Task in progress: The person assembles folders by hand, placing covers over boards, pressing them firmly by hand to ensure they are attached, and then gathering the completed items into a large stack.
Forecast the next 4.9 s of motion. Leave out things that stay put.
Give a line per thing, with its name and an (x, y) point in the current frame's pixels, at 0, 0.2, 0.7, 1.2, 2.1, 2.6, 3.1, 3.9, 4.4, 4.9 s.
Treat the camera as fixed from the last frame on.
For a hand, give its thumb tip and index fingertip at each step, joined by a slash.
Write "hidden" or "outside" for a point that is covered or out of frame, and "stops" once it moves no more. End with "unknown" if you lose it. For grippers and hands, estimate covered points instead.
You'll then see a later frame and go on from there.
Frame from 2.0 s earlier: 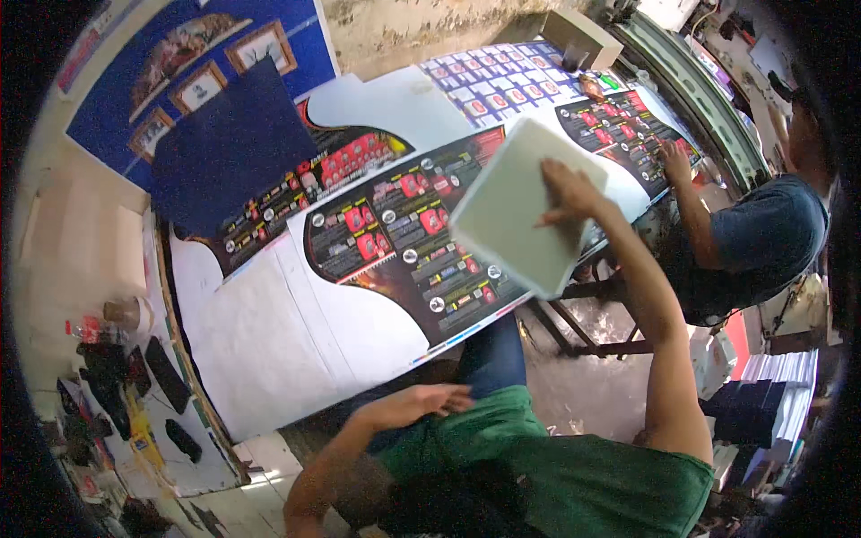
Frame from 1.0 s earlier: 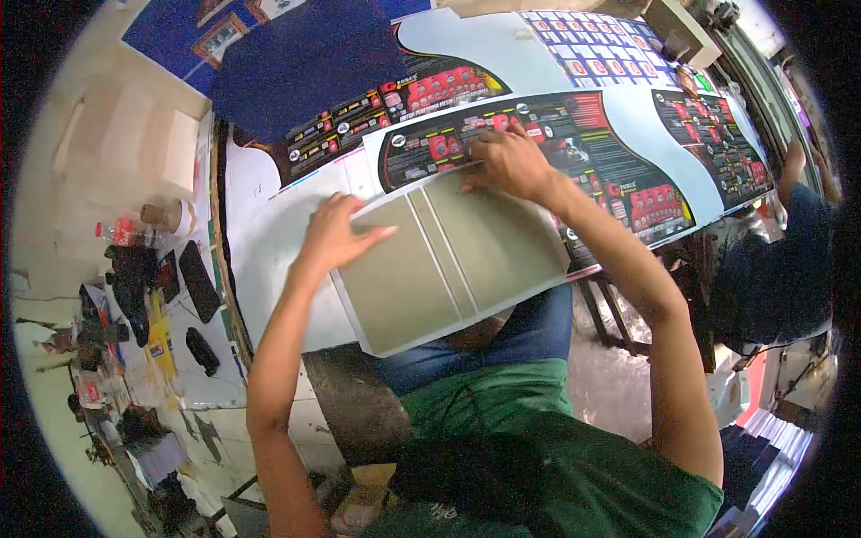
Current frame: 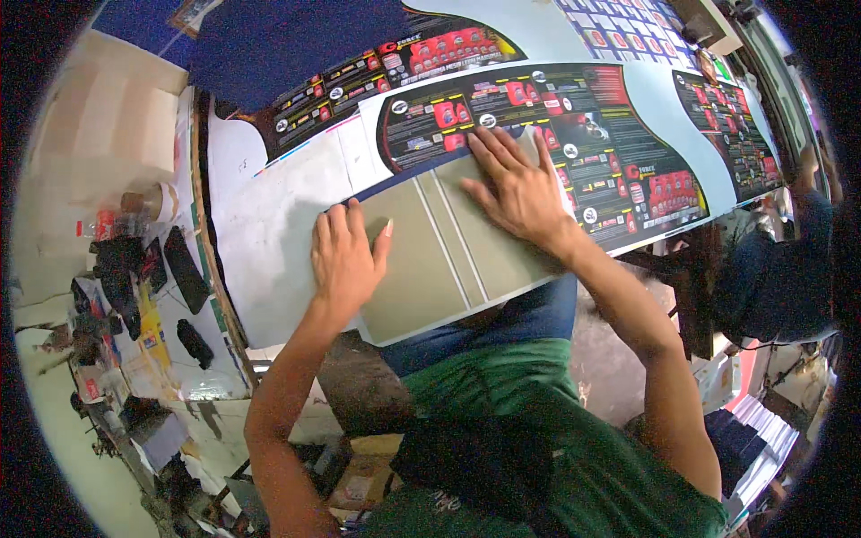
navy folder cover with grey boards: (451, 242) (453, 238) (451, 242) (446, 238) (442, 216) (440, 214) (440, 216) (436, 216) (444, 208) (455, 221)
left hand: (389, 229)/(352, 201) (450, 201)/(413, 153) (379, 249)/(345, 211) (441, 322)/(441, 291) (501, 255)/(488, 207) (491, 231)/(482, 216) (445, 263)/(419, 223) (483, 220)/(460, 179) (408, 228)/(388, 192) (388, 194)/(327, 188)
right hand: (462, 187)/(473, 138) (472, 180)/(479, 139) (478, 183)/(482, 146) (527, 296)/(512, 264) (537, 257)/(527, 225) (498, 210)/(490, 171) (447, 239)/(457, 188) (487, 172)/(489, 139) (467, 153)/(474, 94) (437, 149)/(460, 84)

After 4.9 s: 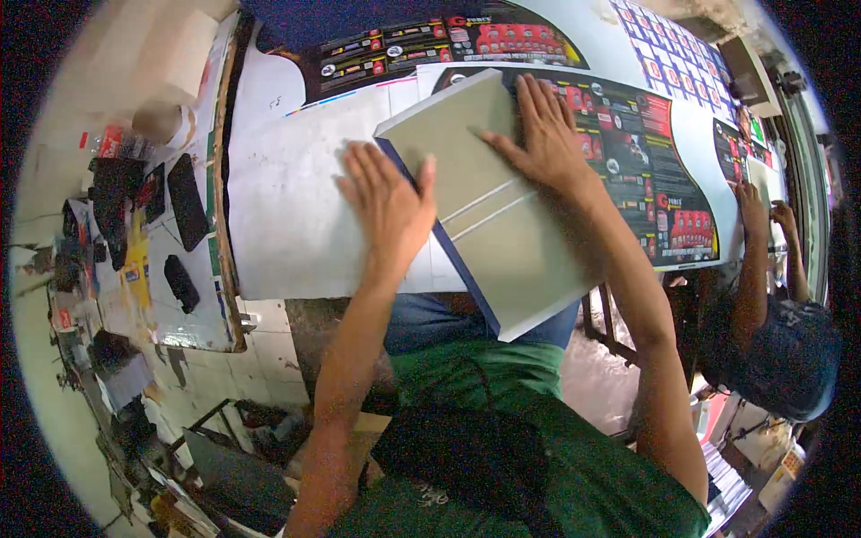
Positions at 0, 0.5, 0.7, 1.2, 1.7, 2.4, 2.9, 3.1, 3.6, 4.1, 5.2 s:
navy folder cover with grey boards: (490, 208) (494, 215) (499, 205) (491, 202) (512, 222) (516, 233) (521, 235) (517, 237) (551, 229) (478, 234) (485, 232)
left hand: (428, 165)/(364, 144) (444, 167)/(383, 139) (412, 153)/(377, 137) (388, 140)/(369, 140) (391, 158)/(377, 155) (510, 162)/(468, 114) (466, 218)/(430, 163) (463, 226)/(430, 174) (474, 251)/(422, 170) (419, 190)/(369, 160) (387, 145)/(372, 145)
right hand: (488, 134)/(525, 77) (478, 134)/(513, 76) (492, 108)/(511, 72) (499, 99)/(510, 78) (485, 118)/(507, 80) (490, 135)/(510, 56) (498, 145)/(495, 96) (466, 170)/(465, 123) (544, 302)/(589, 253) (478, 238)/(479, 166) (511, 136)/(525, 107)

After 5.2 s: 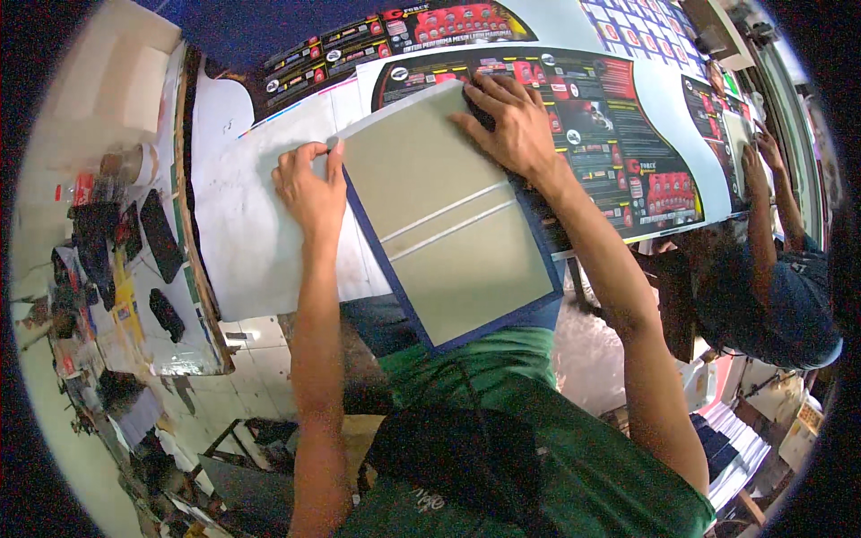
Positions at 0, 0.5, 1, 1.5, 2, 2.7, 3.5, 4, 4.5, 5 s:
navy folder cover with grey boards: (449, 221) (443, 220) (451, 227) (452, 227) (457, 230) (456, 232) (467, 236) (447, 140) (448, 140) (455, 149)
left hand: (337, 149)/(323, 152) (332, 143)/(320, 149) (309, 157)/(333, 150) (319, 156)/(341, 151) (448, 157)/(410, 110) (385, 205)/(348, 167) (340, 189)/(341, 191) (291, 172)/(260, 151) (407, 166)/(375, 133) (402, 164)/(371, 134)
right hand: (459, 119)/(471, 87) (436, 110)/(461, 76) (438, 116)/(464, 73) (438, 116)/(464, 75) (438, 134)/(461, 53) (398, 175)/(406, 136) (611, 257)/(592, 261) (593, 192)/(603, 159) (392, 111)/(415, 68) (452, 271)/(469, 215)

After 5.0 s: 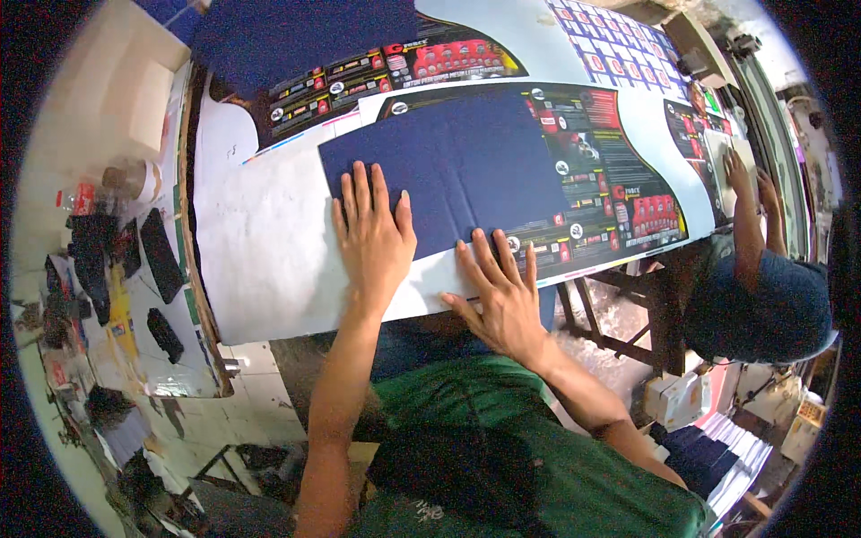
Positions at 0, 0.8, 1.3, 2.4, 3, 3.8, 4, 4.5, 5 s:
navy folder cover with grey boards: (451, 182) (428, 203) outside outside outside outside stops
navy folder cover with grey boards: (733, 175) (733, 175) (733, 175) (733, 175) (733, 175) (733, 175) (631, 173) (579, 249) (479, 250)
left hand: (402, 196)/(372, 166) (333, 245)/(328, 246) (160, 70)/(152, 83) (188, 22)/(194, 54) (223, 59)/(197, 68) (353, 36)/outside (381, 18)/outside (489, 289)/(511, 265) (360, 202)/(356, 170)
right hand: (449, 298)/(465, 244) (525, 201)/(538, 211) outside (483, 150)/(495, 154) (394, 1)/outside (573, 71)/(583, 40) (635, 156)/(650, 122) (574, 253)/(588, 173) (485, 162)/(493, 132)

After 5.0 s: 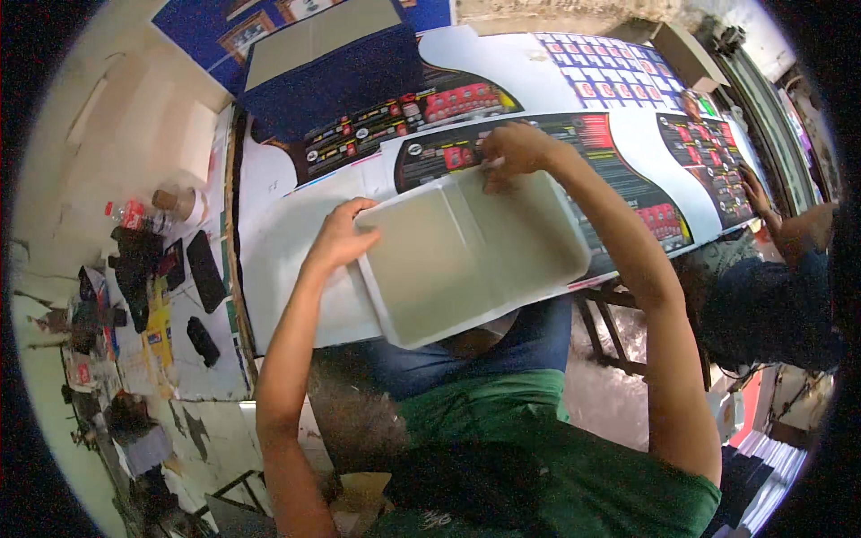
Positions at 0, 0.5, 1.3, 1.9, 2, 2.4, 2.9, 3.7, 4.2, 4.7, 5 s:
navy folder cover with grey boards: (471, 253) (446, 250) (453, 243) (451, 254) (456, 258) (456, 246) (451, 231) (456, 221) (455, 221) (446, 219) (440, 221)
left hand: (384, 233)/(379, 206) (462, 232)/(441, 191) (449, 226)/(420, 190) (418, 273)/(395, 242) (453, 312)/(441, 279) (452, 319)/(452, 295) (405, 317)/(405, 285) (490, 257)/(482, 238) (450, 277)/(422, 234) (420, 265)/(413, 240) (478, 238)/(465, 205)
right hand: (490, 193)/(496, 166) (489, 206)/(500, 169) (480, 213)/(490, 181) (489, 247)/(491, 212) (500, 303)/(485, 252) (520, 298)/(505, 259) (551, 270)/(538, 237) (499, 239)/(493, 204) (471, 253)/(482, 211) (486, 239)/(499, 192) (487, 212)/(493, 182)

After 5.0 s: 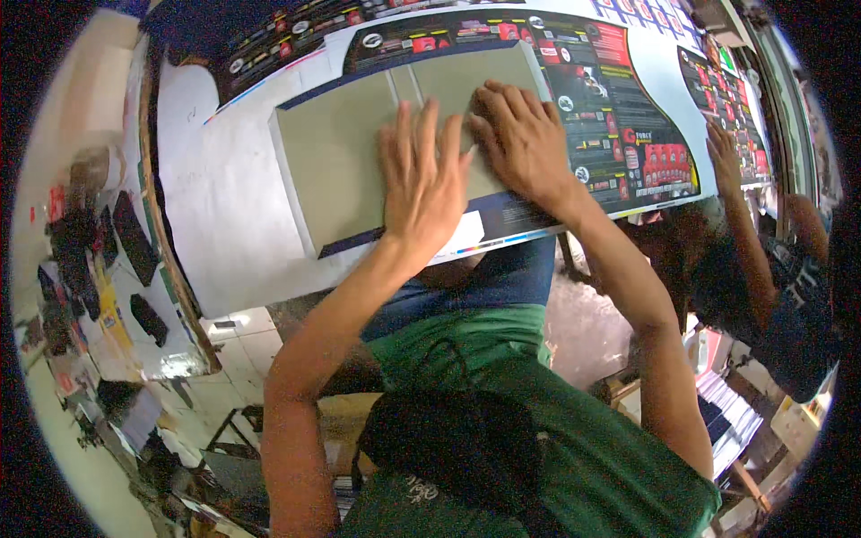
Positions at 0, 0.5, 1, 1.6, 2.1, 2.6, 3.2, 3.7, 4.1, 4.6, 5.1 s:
navy folder cover with grey boards: (417, 148) (448, 170) (441, 175) (448, 166) (444, 169) (461, 186) (468, 192) (474, 201) (469, 190) (514, 139) (441, 174)
left hand: (461, 155)/(445, 112) (303, 239)/(255, 219) (382, 121)/(310, 105) (326, 105)/(306, 99) (328, 101)/(306, 104) (335, 118)/(316, 119) (417, 100)/(376, 87) (418, 163)/(380, 115) (381, 185)/(344, 136) (434, 323)/(432, 275) (372, 134)/(308, 113)
right hand: (473, 122)/(483, 84) (500, 158)/(536, 98) (420, 86)/(469, 30) (444, 68)/(460, 31) (450, 61)/(464, 33) (430, 75)/(454, 30) (432, 88)/(450, 14) (441, 96)/(434, 52) (403, 210)/(410, 167) (463, 144)/(506, 94) (444, 96)/(490, 43)

